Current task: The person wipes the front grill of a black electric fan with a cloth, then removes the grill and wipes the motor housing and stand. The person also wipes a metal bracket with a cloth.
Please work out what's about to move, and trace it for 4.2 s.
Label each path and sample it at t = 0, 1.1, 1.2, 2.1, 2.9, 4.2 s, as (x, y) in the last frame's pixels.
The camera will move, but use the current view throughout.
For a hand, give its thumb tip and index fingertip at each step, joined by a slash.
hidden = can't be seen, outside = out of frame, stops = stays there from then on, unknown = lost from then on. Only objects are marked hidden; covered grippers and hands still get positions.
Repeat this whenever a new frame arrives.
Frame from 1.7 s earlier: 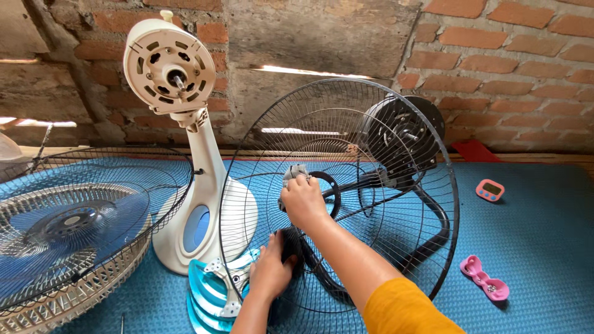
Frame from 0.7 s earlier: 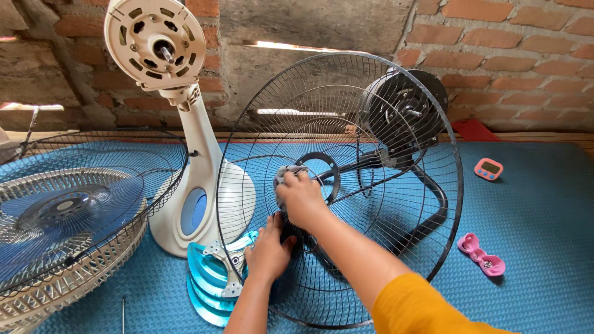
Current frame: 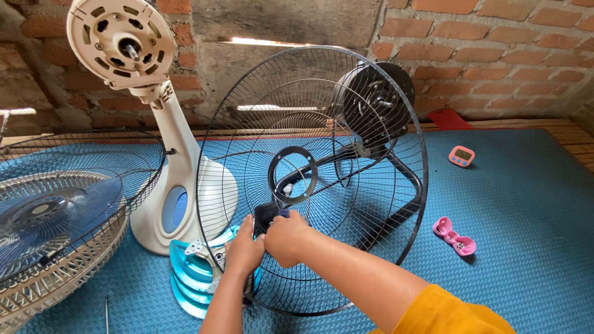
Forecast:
black wire fan grill: (311, 181) (313, 191) (314, 187) (302, 152) (317, 167) (314, 174)
gray cleaning cloth: (276, 215) (282, 238) (280, 240) (266, 239) (367, 171) (295, 214)
left hand: (265, 234)/(248, 215) (289, 242)/(263, 225) (288, 242)/(262, 225) (273, 243)/(242, 222) (378, 202)/(367, 162) (299, 215)/(286, 205)
right hand: (290, 257)/(284, 252) (382, 94)/(380, 100) (385, 88)/(380, 93) (365, 129)/(372, 86) (379, 78)/(383, 62) (393, 126)/(394, 90)

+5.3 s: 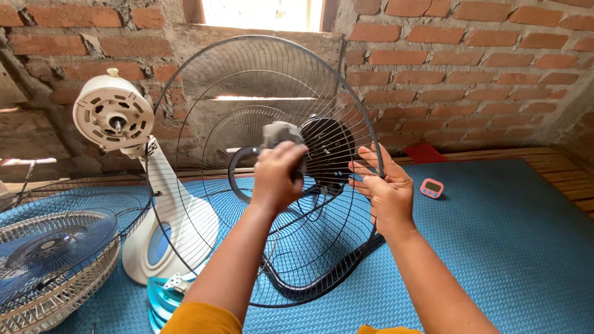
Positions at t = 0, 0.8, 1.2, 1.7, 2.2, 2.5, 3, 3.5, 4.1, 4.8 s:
black wire fan grill: (264, 172) (272, 146) (270, 130) (266, 132) (284, 119) (290, 115) (278, 92) (155, 67) (213, 157) (240, 159)
gray cleaning cloth: (283, 141) (231, 188) (280, 179) (291, 176) (204, 224) (216, 236) (193, 187) (64, 139) (117, 176) (191, 174)
left hand: (297, 172)/(300, 148) (237, 204)/(230, 183) (291, 210)/(296, 186) (300, 205)/(306, 193) (199, 218)/(182, 219) (189, 205)/(210, 217) (178, 182)/(163, 157) (118, 159)/(89, 134) (162, 188)/(150, 168) (233, 198)/(233, 177)
right hand: (368, 177)/(371, 142) (376, 173)/(387, 136) (364, 168)/(378, 135) (371, 176)/(387, 139) (393, 160)/(410, 119) (398, 165)/(422, 125) (406, 142)/(422, 130) (332, 147)/(326, 136) (251, 184)/(243, 178) (269, 147)/(268, 136)

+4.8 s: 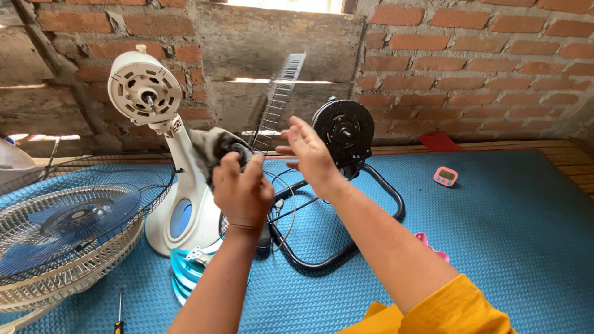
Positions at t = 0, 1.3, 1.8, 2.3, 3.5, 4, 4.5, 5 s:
black wire fan grill: (266, 139) (282, 160) (285, 161) (276, 153) (283, 140) (280, 135) (276, 133) (275, 133)
gray cleaning cloth: (221, 151) (295, 148) (269, 163) (294, 131) (280, 144) (288, 117) (281, 97) (315, 82)
left hand: (258, 176)/(260, 155) (314, 169)/(312, 155) (273, 166)/(273, 160) (313, 155)/(313, 144) (294, 157)/(290, 145) (309, 134)/(301, 118) (284, 108)/(284, 86) (323, 97)/(327, 89)
right hand: (294, 128)/(291, 119) (331, 127)/(321, 125) (333, 133)/(322, 130) (330, 120)/(307, 123) (348, 108)/(335, 115) (341, 99)/(333, 99) (340, 108)/(339, 127) (336, 115)/(337, 131)

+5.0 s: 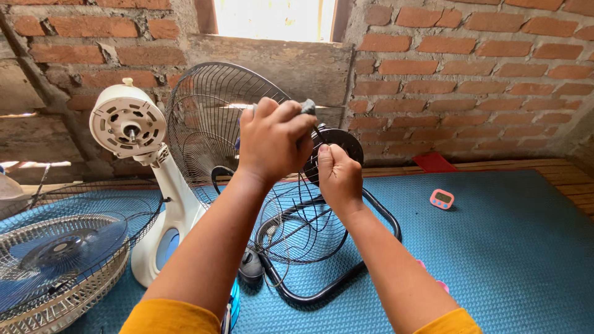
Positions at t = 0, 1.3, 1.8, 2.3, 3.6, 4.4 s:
black wire fan grill: (260, 164) (266, 166) (265, 167) (260, 170) (273, 180) (280, 189)
gray cleaning cloth: (299, 115) (221, 132) (263, 129) (309, 119) (305, 113) (234, 133)
left hand: (308, 130)/(312, 123) (241, 135)/(232, 124) (270, 151)/(266, 134) (327, 153)/(327, 147) (319, 121)/(302, 90) (223, 120)/(211, 115)
right hand: (323, 146)/(325, 161) (343, 159)/(343, 177) (342, 160)/(343, 177) (334, 163)/(335, 181) (349, 112)/(347, 107) (328, 112)/(336, 143)

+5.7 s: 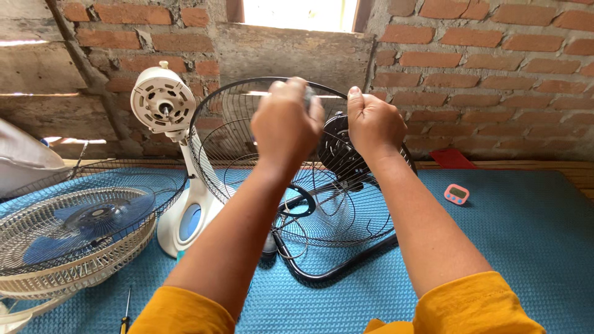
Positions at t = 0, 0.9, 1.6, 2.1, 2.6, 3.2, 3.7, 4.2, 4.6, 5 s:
black wire fan grill: (303, 163) (300, 163) (300, 161) (301, 161) (299, 162) (306, 164) (320, 170) (272, 159) (273, 163) (289, 160)
gray cleaning cloth: (305, 98) (317, 116) (264, 125) (277, 128) (293, 86) (237, 121) (253, 145) (236, 125) (264, 126) (292, 108)
left hand: (315, 99)/(304, 91) (326, 128)/(319, 116) (266, 124)/(255, 115) (273, 127)/(262, 113) (299, 91)/(295, 78) (231, 96)/(227, 93) (251, 118)/(252, 114) (238, 100)/(227, 92) (266, 108)/(257, 98) (315, 119)/(299, 102)
right hand: (354, 88)/(355, 111) (340, 82)/(342, 103) (348, 85)/(348, 111) (351, 87)/(353, 110) (346, 87)/(348, 110) (384, 98)/(386, 122) (416, 119)/(413, 145) (398, 139)/(386, 158) (377, 120)/(376, 117) (328, 95)/(336, 108)

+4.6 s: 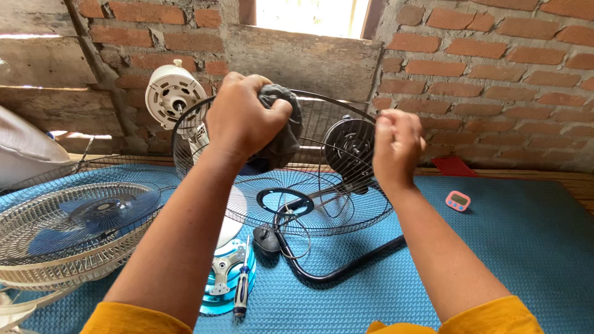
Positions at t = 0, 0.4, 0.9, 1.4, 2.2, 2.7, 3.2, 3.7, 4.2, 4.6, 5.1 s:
black wire fan grill: (283, 162) (298, 160) (298, 159) (298, 160) (307, 158) (306, 158) (311, 156) (311, 156) (306, 157) (298, 164) (301, 167)
gray cleaning cloth: (277, 125) (305, 108) (244, 109) (312, 101) (307, 118) (293, 151) (310, 147) (278, 145) (304, 124) (254, 101) (222, 144)
left hand: (279, 108)/(270, 98) (328, 120)/(313, 103) (237, 98)/(234, 87) (319, 120)/(327, 107) (323, 145)/(326, 127) (287, 165)/(296, 159) (318, 169)/(324, 161) (274, 155)/(273, 147) (310, 144)/(319, 136) (254, 108)/(252, 88) (217, 120)/(217, 106)
right hand: (385, 122)/(384, 120) (338, 97)/(345, 110) (340, 99)/(344, 112) (348, 95)/(350, 109) (354, 93)/(357, 114) (356, 96)/(360, 116) (362, 93)/(364, 112) (365, 95)/(368, 116) (354, 97)/(361, 122) (348, 106)/(360, 129) (376, 112)/(384, 133)

